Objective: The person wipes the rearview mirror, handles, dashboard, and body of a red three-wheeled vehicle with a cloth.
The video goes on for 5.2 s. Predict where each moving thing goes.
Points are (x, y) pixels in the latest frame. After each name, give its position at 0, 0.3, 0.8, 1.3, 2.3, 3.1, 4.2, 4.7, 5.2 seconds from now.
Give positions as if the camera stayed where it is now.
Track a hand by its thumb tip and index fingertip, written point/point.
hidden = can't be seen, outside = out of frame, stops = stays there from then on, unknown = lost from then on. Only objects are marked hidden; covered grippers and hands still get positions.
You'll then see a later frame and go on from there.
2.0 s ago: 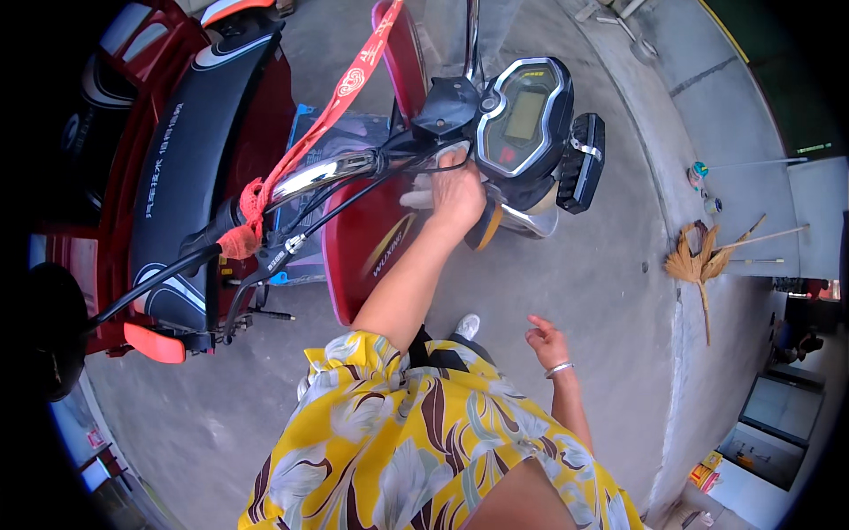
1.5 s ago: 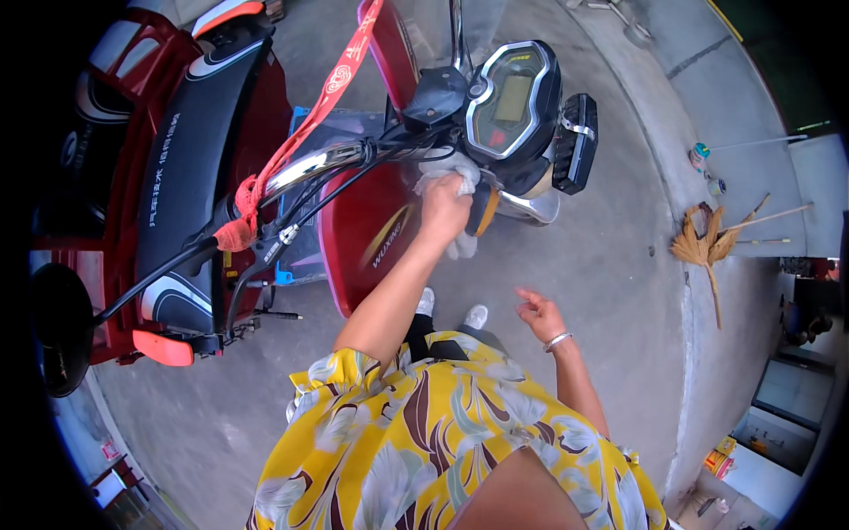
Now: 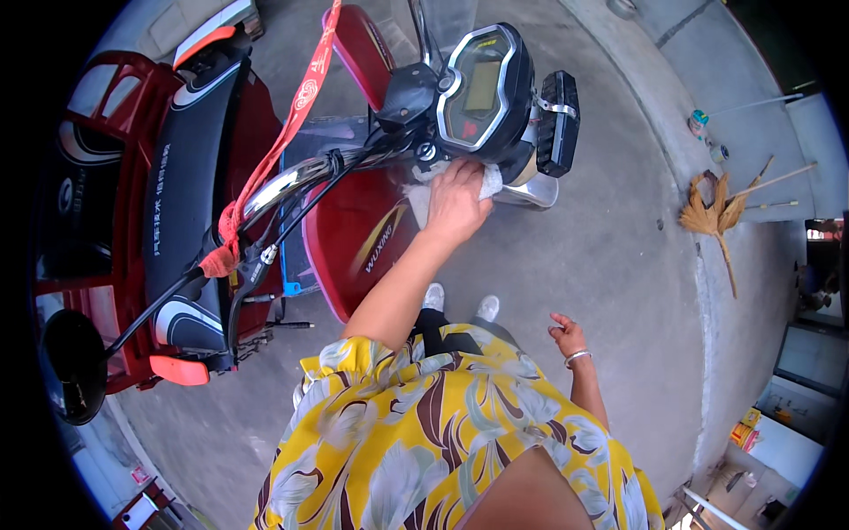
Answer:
light gray cleaning cloth: (451, 189) (438, 202) (453, 180) (506, 159) (582, 114) (567, 128) (577, 115) (588, 170) (558, 76)
left hand: (488, 195)/(482, 169) (432, 191)/(436, 192) (484, 177)/(471, 170) (533, 167)/(525, 145) (489, 220)/(496, 198) (434, 267)/(440, 255) (430, 268)/(437, 258) (413, 267)/(420, 257) (417, 274)/(422, 262)
right hand: (549, 330)/(551, 316) (549, 337)/(553, 324) (548, 336)/(551, 323) (551, 347)/(554, 334) (584, 134)/(593, 104) (573, 139)/(571, 119) (577, 134)/(588, 110) (594, 185)/(597, 161) (551, 68)/(555, 57)

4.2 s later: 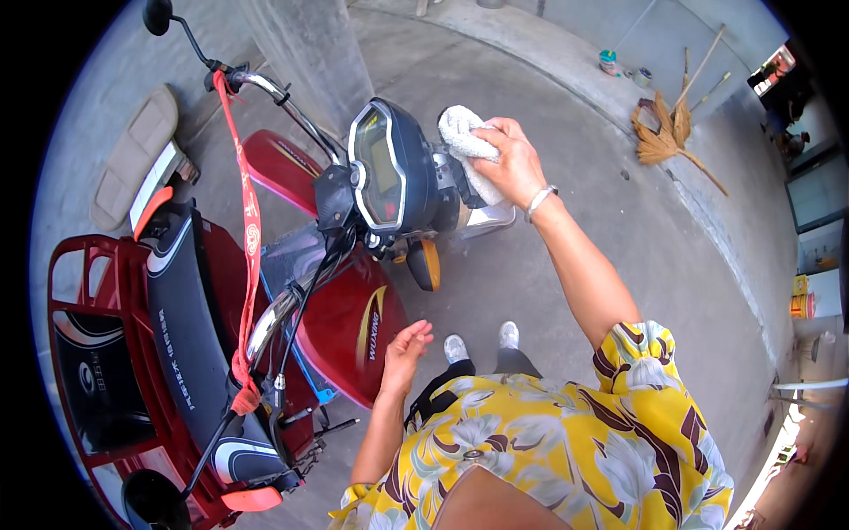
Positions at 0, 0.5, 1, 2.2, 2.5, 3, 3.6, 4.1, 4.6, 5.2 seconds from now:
light gray cleaning cloth: (468, 144) (507, 183) (442, 114) (540, 77) (529, 48) (460, 63) (404, 147) (373, 148) (374, 138) (353, 162)
left hand: (422, 335)/(425, 322) (409, 340)/(412, 328) (415, 344)/(416, 332) (527, 102)/(521, 102) (509, 54)/(513, 47) (498, 59)/(472, 71) (476, 157)/(466, 168) (507, 176)/(503, 188) (479, 134)/(479, 146) (461, 133)/(460, 146)
right hand: (477, 161)/(474, 134) (519, 192)/(510, 171) (431, 111)/(431, 97) (566, 58)/(558, 60) (556, 39)/(527, 39) (469, 60)/(452, 67) (413, 130)/(419, 136) (349, 151)/(347, 163) (379, 125)/(362, 137) (353, 153)/(349, 174)

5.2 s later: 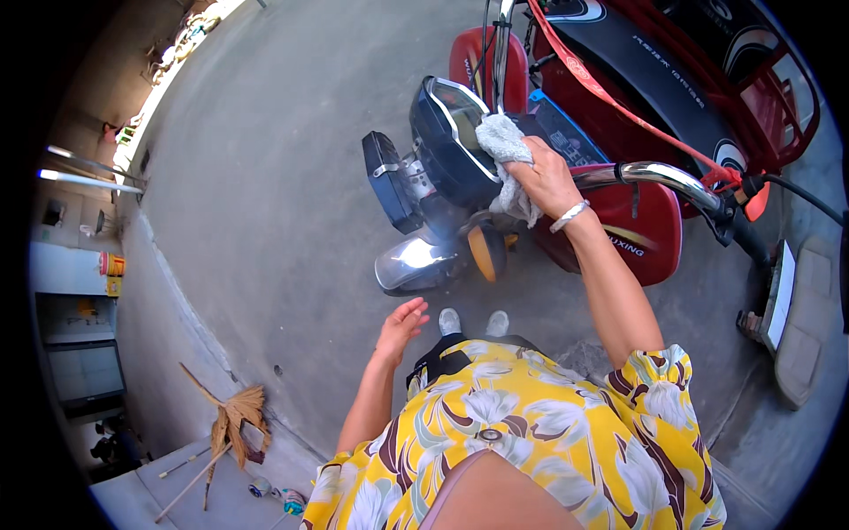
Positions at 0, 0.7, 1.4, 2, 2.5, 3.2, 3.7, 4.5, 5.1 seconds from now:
light gray cleaning cloth: (507, 159) (531, 199) (549, 180) (612, 150) (761, 249) (718, 254) (600, 209) (601, 172) (640, 220)
left hand: (418, 311)/(421, 301) (390, 305)/(393, 289) (377, 317)/(380, 307) (414, 309)/(423, 291) (459, 309)/(465, 286) (533, 317)/(537, 297) (486, 340)/(486, 323) (453, 348)/(451, 337) (445, 358)/(441, 351)
right hand: (508, 163)/(506, 146) (545, 223)/(547, 183) (564, 184)/(557, 181) (626, 169)/(627, 149) (763, 273)/(776, 253) (690, 282)/(694, 275) (590, 230)/(577, 217) (590, 200)/(575, 185) (643, 240)/(630, 230)

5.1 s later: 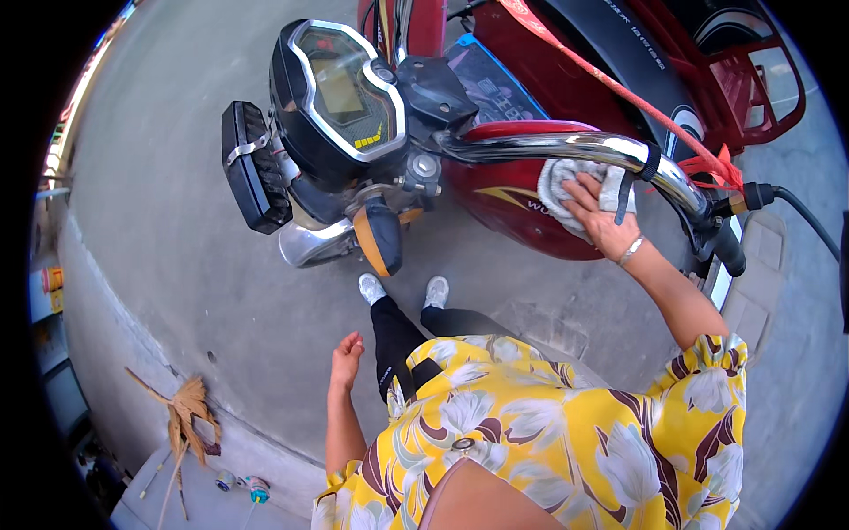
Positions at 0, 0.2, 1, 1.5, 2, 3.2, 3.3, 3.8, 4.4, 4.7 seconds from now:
light gray cleaning cloth: (581, 192) (555, 192) (490, 171) (487, 172) (579, 175) (540, 216) (598, 240) (596, 219) (555, 249) (480, 196)
left hand: (360, 342)/(356, 332) (359, 349)/(356, 341) (366, 372)/(364, 365) (374, 391)/(373, 385) (373, 364)/(372, 358) (360, 337)/(357, 328) (355, 361)/(353, 355) (356, 341)/(353, 333) (337, 376)/(336, 369) (331, 368)/(330, 360)
right hand: (584, 215)/(568, 203) (553, 201)/(531, 184) (476, 189)/(471, 180) (477, 191)/(473, 179) (579, 208)/(553, 187) (554, 214)/(547, 198) (594, 258)/(583, 241) (581, 244)/(597, 218) (553, 245)/(558, 241) (496, 200)/(489, 189)

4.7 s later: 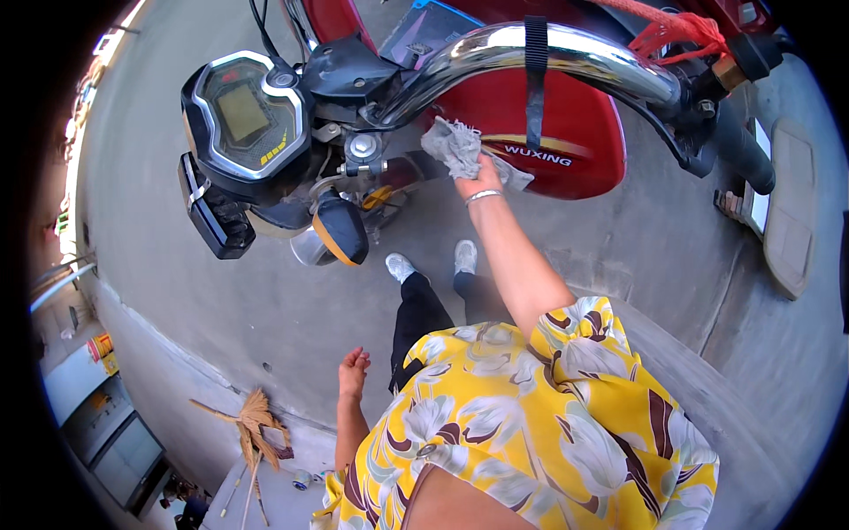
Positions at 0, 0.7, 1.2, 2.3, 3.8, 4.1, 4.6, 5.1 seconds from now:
light gray cleaning cloth: (464, 151) (512, 198) (503, 195) (505, 194) (441, 152) (419, 149) (359, 31) (328, 85)
left hand: (362, 356)/(361, 348) (371, 349)/(369, 342) (373, 348)/(371, 341) (373, 345)/(372, 337) (363, 356)/(363, 349) (344, 344)/(345, 337) (368, 354)/(367, 347) (390, 354)/(386, 347)
right hand: (482, 151)/(472, 142) (531, 191)/(520, 182) (508, 197)/(504, 184) (508, 198)/(506, 184) (441, 156)/(439, 141) (451, 123)/(426, 108) (353, 75)/(351, 33) (373, 123)/(362, 101)

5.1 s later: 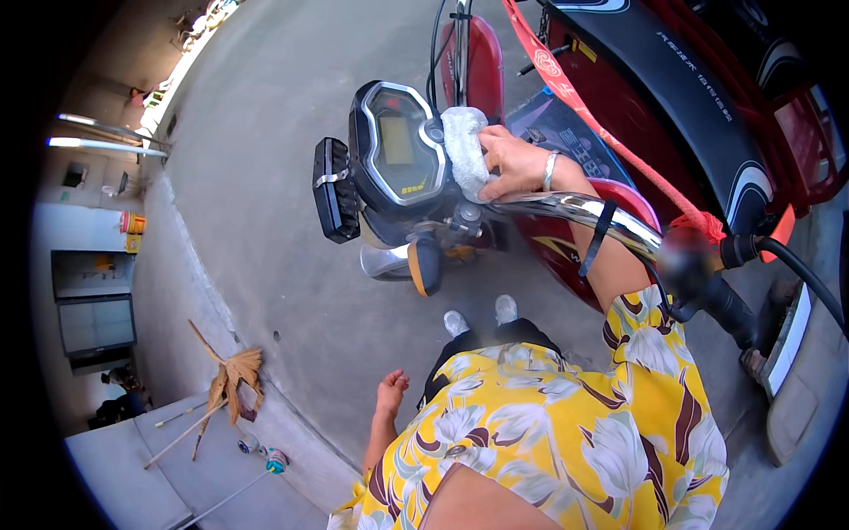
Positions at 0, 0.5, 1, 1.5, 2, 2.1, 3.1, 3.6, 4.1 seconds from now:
light gray cleaning cloth: (466, 148) (462, 134) (450, 121) (478, 163) (468, 150) (473, 149) (463, 160) (470, 143) (504, 152)
left hand: (402, 377)/(401, 371) (397, 385)/(397, 379) (399, 391)/(399, 385) (402, 371)/(400, 363) (476, 240)/(468, 198) (470, 226)/(461, 184) (411, 321)/(411, 288) (373, 361)/(368, 346) (395, 397)/(393, 389)
right hand: (487, 196)/(485, 173) (468, 163)/(463, 134) (449, 134)/(438, 112) (490, 188)/(496, 180) (472, 172)/(460, 132) (475, 168)/(455, 115) (471, 181)/(449, 113) (469, 145)/(464, 108) (496, 148)/(500, 130)

